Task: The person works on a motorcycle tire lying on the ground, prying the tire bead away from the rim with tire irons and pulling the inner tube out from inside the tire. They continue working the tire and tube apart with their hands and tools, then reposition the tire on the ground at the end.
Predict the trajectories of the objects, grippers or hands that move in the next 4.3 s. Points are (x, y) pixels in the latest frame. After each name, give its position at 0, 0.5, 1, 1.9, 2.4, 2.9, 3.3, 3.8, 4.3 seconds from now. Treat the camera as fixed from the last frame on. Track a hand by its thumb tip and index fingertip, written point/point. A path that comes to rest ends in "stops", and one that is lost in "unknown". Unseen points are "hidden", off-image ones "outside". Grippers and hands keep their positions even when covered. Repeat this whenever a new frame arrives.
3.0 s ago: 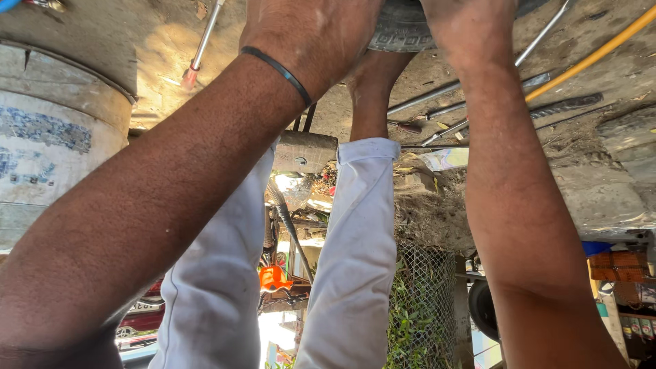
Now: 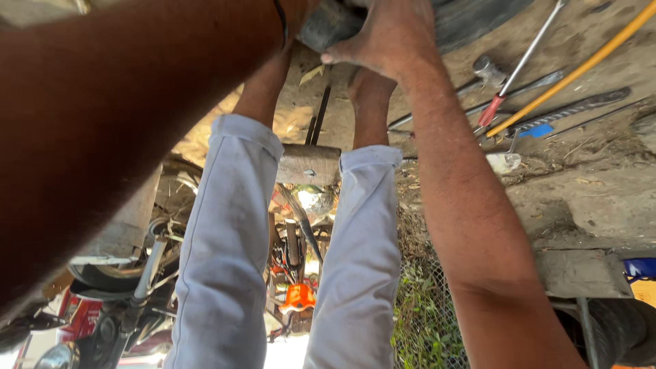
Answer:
black tire on metal rim: (451, 18) outside outside outside outside outside outside outside outside
left hand: (305, 33)/(302, 8) (298, 44)/outside (329, 35)/outside (342, 70)/(353, 6) (328, 28)/outside (332, 27)/outside (353, 33)/outside (350, 31)/outside unknown
right hand: (330, 59)/(354, 12) (339, 28)/outside (344, 73)/outside (386, 78)/(403, 0) (337, 61)/outside (360, 52)/outside (367, 42)/(391, 8) (379, 37)/(403, 9) (360, 42)/outside

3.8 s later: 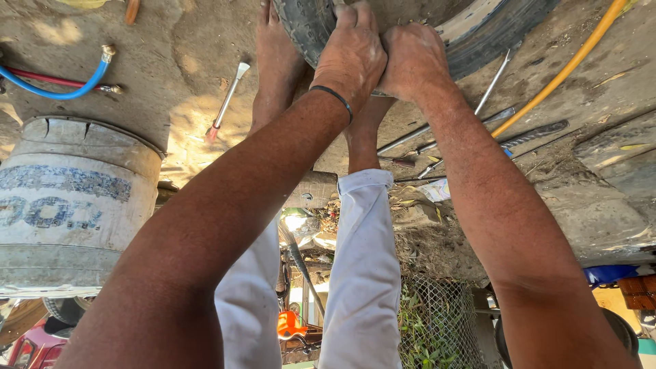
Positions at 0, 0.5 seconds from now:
black tire on metal rim: (410, 18) (449, 51)
right hand: (369, 80)/(388, 58) (355, 84)/(378, 44)

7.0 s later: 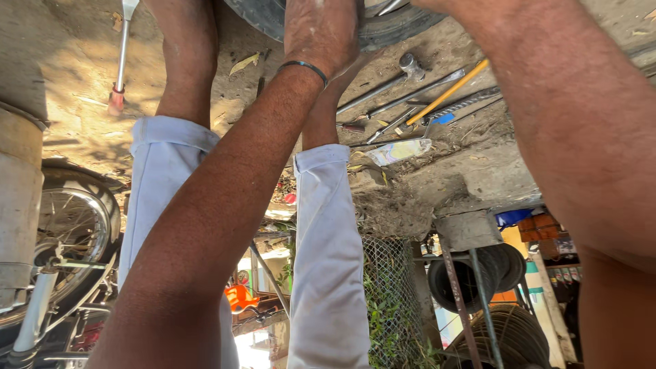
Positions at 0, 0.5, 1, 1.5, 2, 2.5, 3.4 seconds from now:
black tire on metal rim: (364, 21) (312, 13) (354, 27) (349, 27) outside stops
red-handled tire iron: (391, 7) (500, 32) (421, 135) (376, 79) (364, 101) (365, 117) (421, 137)
left hand: (344, 30)/(348, 19) (359, 27)/(365, 12) (357, 33)/(353, 15) (349, 25)/(349, 8) (217, 48)/(219, 15) (235, 29)/outside outside
right hand: (408, 8)/(420, 12) (396, 16)/(402, 22) (365, 79)/(398, 51) (370, 69)/(371, 75) (360, 110)/(364, 104) (365, 138)/(365, 135) (420, 164)/(423, 168)

